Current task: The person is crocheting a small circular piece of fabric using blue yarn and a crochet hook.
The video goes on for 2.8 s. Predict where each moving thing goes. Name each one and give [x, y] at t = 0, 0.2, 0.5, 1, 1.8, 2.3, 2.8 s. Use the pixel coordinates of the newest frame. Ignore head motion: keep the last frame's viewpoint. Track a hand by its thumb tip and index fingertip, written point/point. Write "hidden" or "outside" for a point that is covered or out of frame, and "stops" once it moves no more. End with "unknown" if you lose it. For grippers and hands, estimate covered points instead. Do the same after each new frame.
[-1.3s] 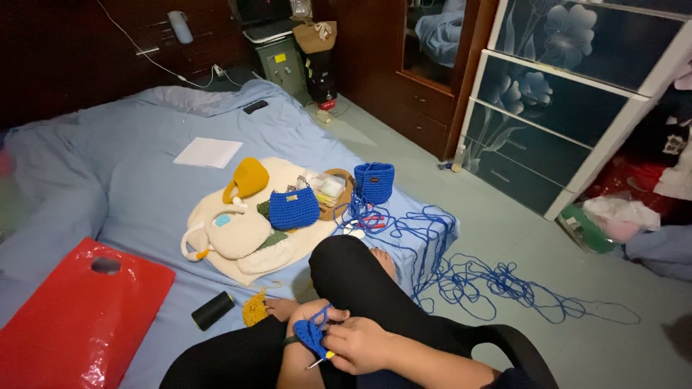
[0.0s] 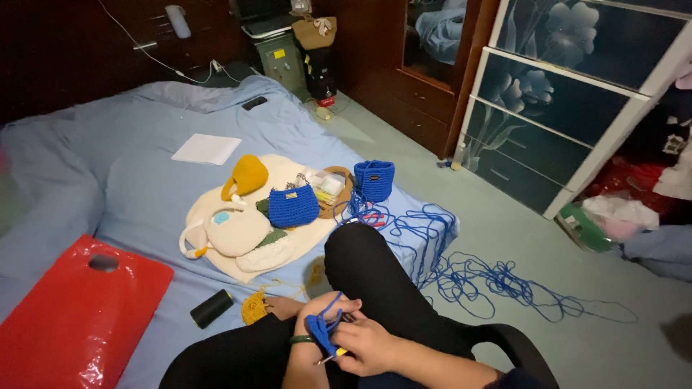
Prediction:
blue crocheted circle: [320, 333] [331, 323] [378, 289] [377, 304] [375, 291] [371, 292] [365, 276]
yellow-handled crochet hook: [338, 352] [361, 317] [406, 276] [409, 285] [406, 275] [407, 283] [394, 274]
left hand: [363, 302]/[357, 322] [359, 312]/[354, 320] [363, 310]/[358, 326] [354, 278]/[376, 289] [384, 290]/[387, 264] [383, 291]/[384, 270] [374, 276]/[378, 261]
right hand: [335, 353]/[337, 348] [347, 327]/[353, 326] [395, 288]/[393, 284] [397, 302]/[387, 290] [408, 280]/[394, 269] [411, 289]/[393, 273] [410, 281]/[387, 269]

